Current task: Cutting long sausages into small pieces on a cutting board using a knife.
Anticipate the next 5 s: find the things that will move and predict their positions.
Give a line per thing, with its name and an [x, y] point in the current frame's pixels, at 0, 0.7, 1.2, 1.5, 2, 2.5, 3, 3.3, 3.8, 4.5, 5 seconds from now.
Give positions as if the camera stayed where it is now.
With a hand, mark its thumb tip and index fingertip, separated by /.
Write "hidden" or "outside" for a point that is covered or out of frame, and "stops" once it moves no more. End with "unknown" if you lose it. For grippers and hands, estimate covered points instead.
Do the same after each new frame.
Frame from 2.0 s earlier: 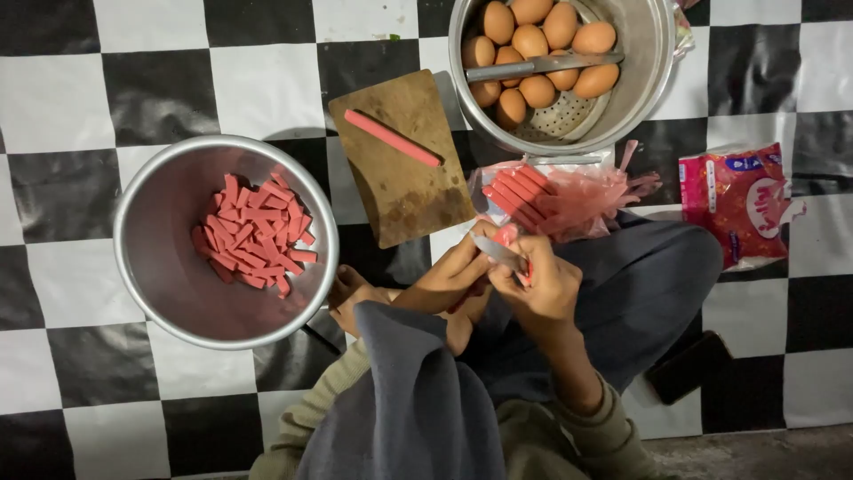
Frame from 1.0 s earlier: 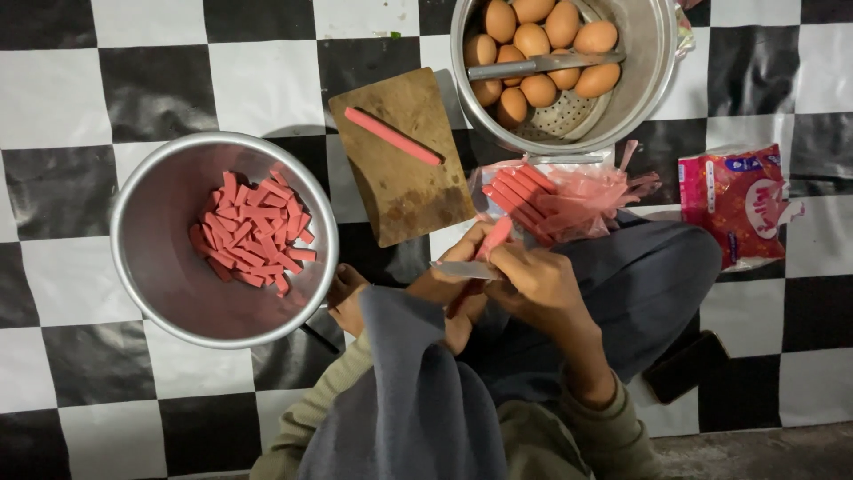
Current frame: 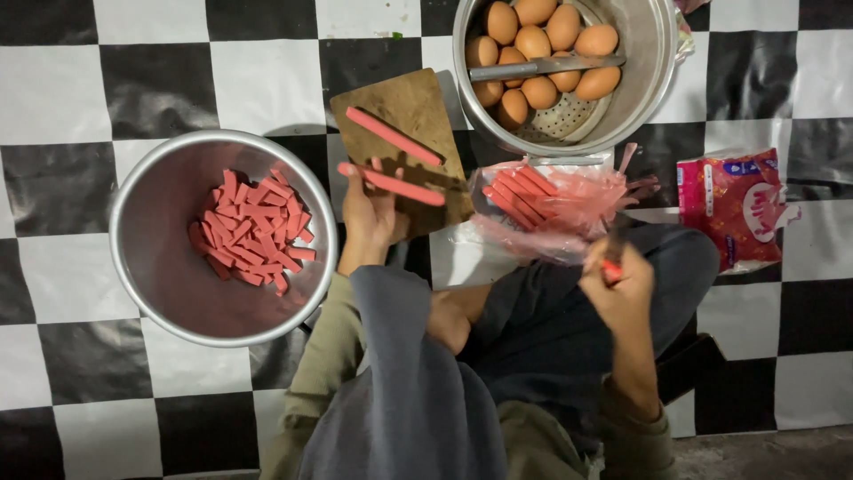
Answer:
red-handled knife: [613, 260] [607, 234] [585, 237] [563, 222] [533, 245] [544, 232] [539, 247] [539, 247] [537, 248] [536, 238] [596, 266]
long pink sausage: [392, 184] [375, 143] stops
long pink sausage: hidden hidden hidden [526, 204] [493, 214] [493, 230] [490, 224] [490, 226] [488, 228] [490, 232] [477, 242]
left hand: [346, 169]/[362, 169] [484, 192]/[488, 182] [489, 199]/[490, 199] [528, 218]/[536, 191] [502, 220]/[519, 196] [516, 238]/[517, 215] [510, 233]/[516, 210] [508, 232]/[519, 212] [502, 234]/[518, 219] [509, 241]/[516, 221] [519, 254]/[519, 235]
right hand: [584, 272]/[588, 265] [581, 234]/[604, 240] [570, 233]/[583, 237] [562, 240]/[567, 225] [550, 270]/[533, 232] [565, 263]/[550, 225] [561, 273]/[543, 236] [560, 271]/[544, 238] [559, 271]/[542, 240] [551, 261]/[541, 226] [554, 254]/[563, 238]

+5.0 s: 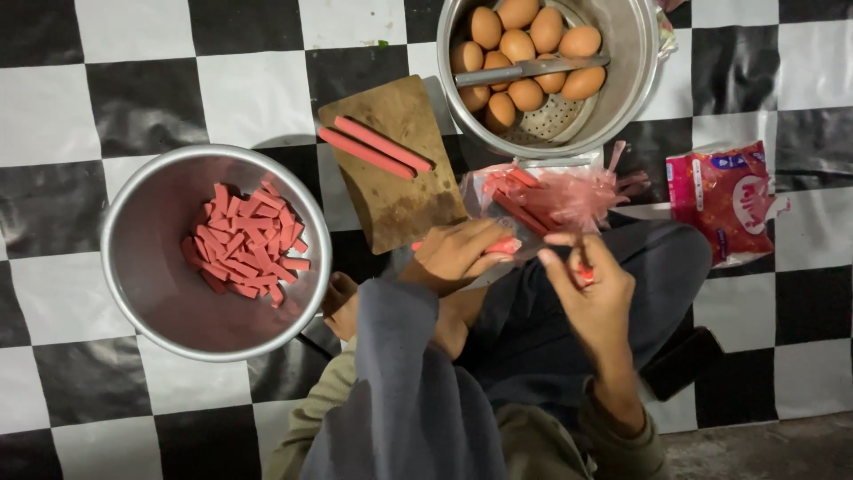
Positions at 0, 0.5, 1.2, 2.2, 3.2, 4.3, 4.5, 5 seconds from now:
red-handled knife: [584, 265] [560, 266] [499, 273] [534, 304] [552, 247] [568, 253] [644, 246] [606, 240]
long pink sausage: [467, 247] [464, 246] [502, 251] [424, 222] [496, 259] [407, 212] [374, 202] [360, 164]
clear sausage casing: hidden hidden hidden [485, 279] hidden [500, 246] [587, 230] [577, 221]
left hand: [508, 257]/[507, 238] [513, 256]/[508, 236] [514, 254]/[518, 247] [395, 183]/[408, 174] [495, 261]/[498, 244] [348, 193]/[363, 183] [317, 189]/[329, 179] [331, 156]/[320, 151]
right hand: [542, 255]/[550, 239] [516, 257]/[525, 248] [501, 262]/[510, 258] [510, 314]/[517, 304] [512, 248]/[515, 249] [548, 256]/[544, 270] [629, 235]/[620, 254] [592, 223]/[589, 230]

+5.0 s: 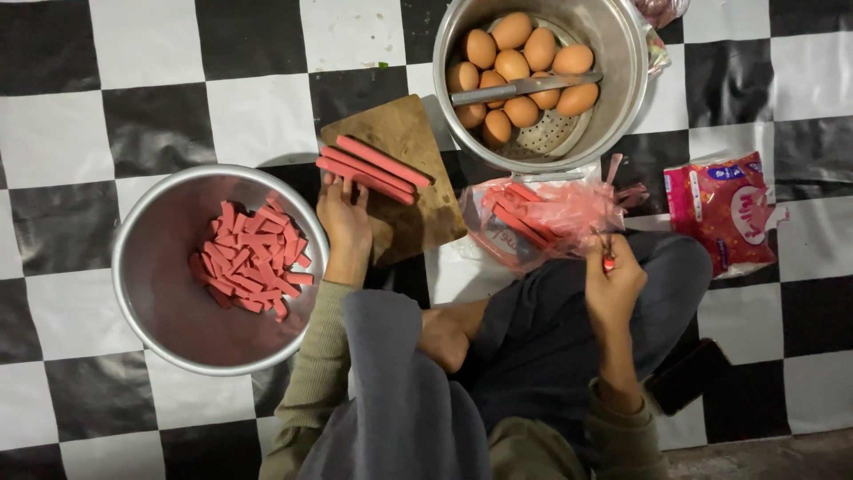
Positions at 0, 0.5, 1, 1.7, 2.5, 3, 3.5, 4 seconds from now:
red-handled knife: [608, 253] [519, 239] [525, 245] [601, 235] [523, 280] [521, 274] [517, 260] [536, 261]
long pink sausage: hidden hidden [498, 244] [510, 266] [481, 257] [475, 255] [476, 248] [470, 236]
left hand: [339, 174]/[328, 169] [385, 207]/[368, 198] [377, 211]/[377, 205] [491, 292]/[487, 284] [480, 260]/[488, 252] [482, 260]/[488, 239] [482, 258]/[486, 235] [474, 247]/[475, 222]
right hand: [594, 237]/[591, 244] [488, 232]/[502, 218] [484, 239]/[506, 237] [591, 225]/[590, 252] [542, 299]/[525, 267] [539, 293]/[524, 264] [530, 281]/[525, 250] [536, 278]/[543, 242]

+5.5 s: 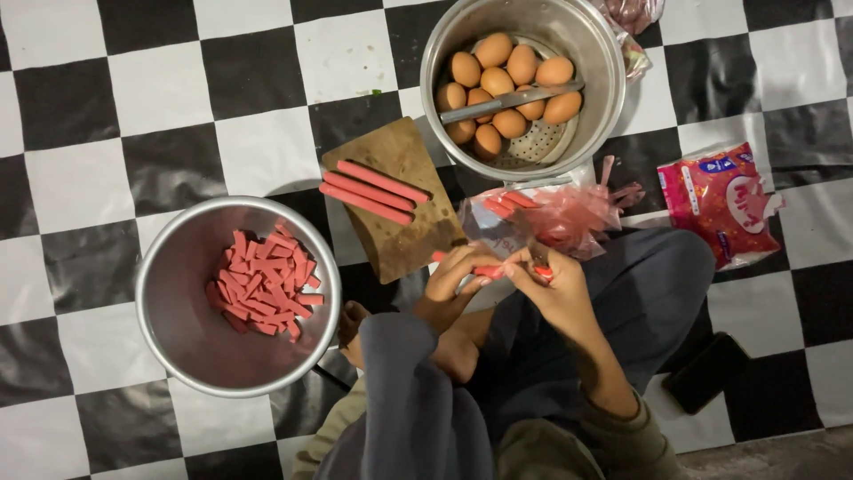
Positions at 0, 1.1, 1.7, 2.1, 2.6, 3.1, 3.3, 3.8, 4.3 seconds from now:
red-handled knife: [538, 263] [577, 246] [601, 242] [582, 253] [551, 250] [634, 245] [623, 247] [483, 288] [542, 268]
long pink sausage: [473, 267] [496, 269] [538, 248] [516, 272] [480, 251] [375, 223] [378, 225] [431, 240] [385, 212]
clear sausage casing: hidden hidden hidden hidden [509, 260] [541, 247] [568, 237] hidden hidden
left hand: [492, 277]/[504, 261] [405, 234]/[404, 235] [521, 273]/[516, 222] [521, 279]/[517, 263] [485, 251]/[492, 246] [333, 214]/[350, 204] [335, 219]/[355, 207] [390, 228]/[408, 218] [348, 204]/[367, 209]
right hand: [504, 272]/[504, 269] [547, 262]/[546, 262] [571, 264]/[567, 261] [551, 266]/[548, 266] [531, 272]/[531, 274] [610, 251]/[607, 251] [590, 237]/[592, 239] [453, 290]/[481, 267] [512, 265]/[519, 259]

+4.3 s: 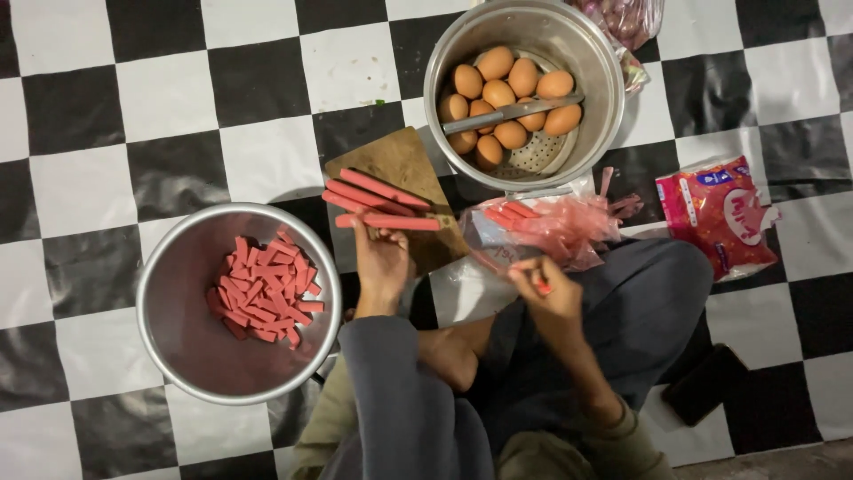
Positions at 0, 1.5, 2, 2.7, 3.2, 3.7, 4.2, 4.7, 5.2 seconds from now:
red-handled knife: [538, 277] [554, 260] [537, 255] [528, 271] [535, 265] [526, 275] stops
long pink sausage: [386, 221] [366, 206] stops
long pink sausage: hidden hidden [490, 239] [465, 255] [469, 264] [483, 258] [455, 266] stops
left hand: [349, 214]/[367, 219] [490, 237]/[488, 233] [494, 242]/[501, 227] [500, 261]/[500, 239] [508, 275]/[514, 252] [495, 267]/[501, 247] [498, 268]/[495, 243] [496, 269]/[499, 251] [496, 268]/[499, 253]
right hand: [509, 275]/[516, 269] [553, 268]/[558, 264] [555, 284]/[542, 249] [556, 302]/[539, 265] [560, 293]/[549, 260] [557, 299]/[535, 266] stops

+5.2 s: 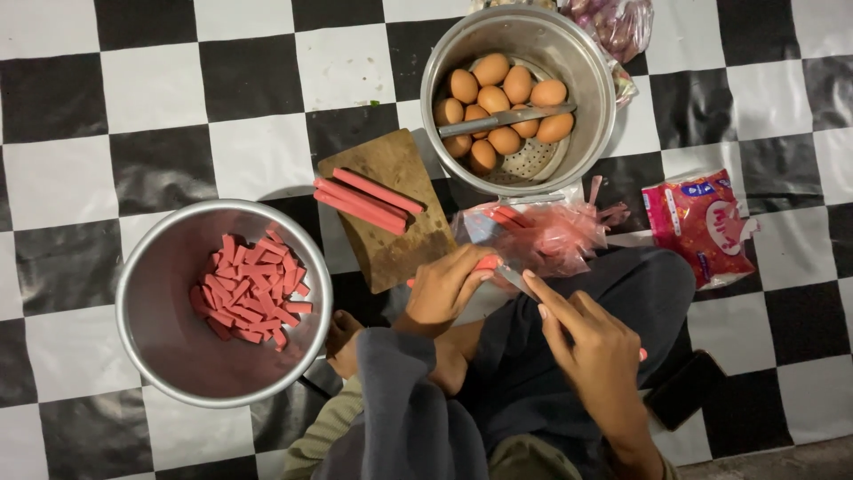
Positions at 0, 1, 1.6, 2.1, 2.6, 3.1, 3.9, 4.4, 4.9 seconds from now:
red-handled knife: [520, 281] [527, 259] [561, 296] [551, 281] [553, 272] [615, 259] [561, 274] [552, 277] [546, 269]
long pink sausage: [454, 272] [474, 292] [500, 283] [513, 281] [515, 285] [554, 281] [520, 292] [469, 277] [501, 287]
left hand: [490, 273]/[493, 259] [524, 306]/[523, 289] [511, 298]/[518, 289] [522, 300]/[518, 275] [497, 280]/[491, 280] [473, 294]/[473, 288] [528, 304]/[527, 277] [506, 276]/[506, 268] [519, 304]/[511, 270]
right hand: [548, 308]/[531, 271] [537, 282]/[524, 251] [515, 298]/[523, 294] [520, 290]/[523, 290] [530, 285]/[528, 287] [592, 267]/[591, 276] [534, 291]/[535, 294] [516, 290]/[528, 281] [524, 281]/[526, 290]

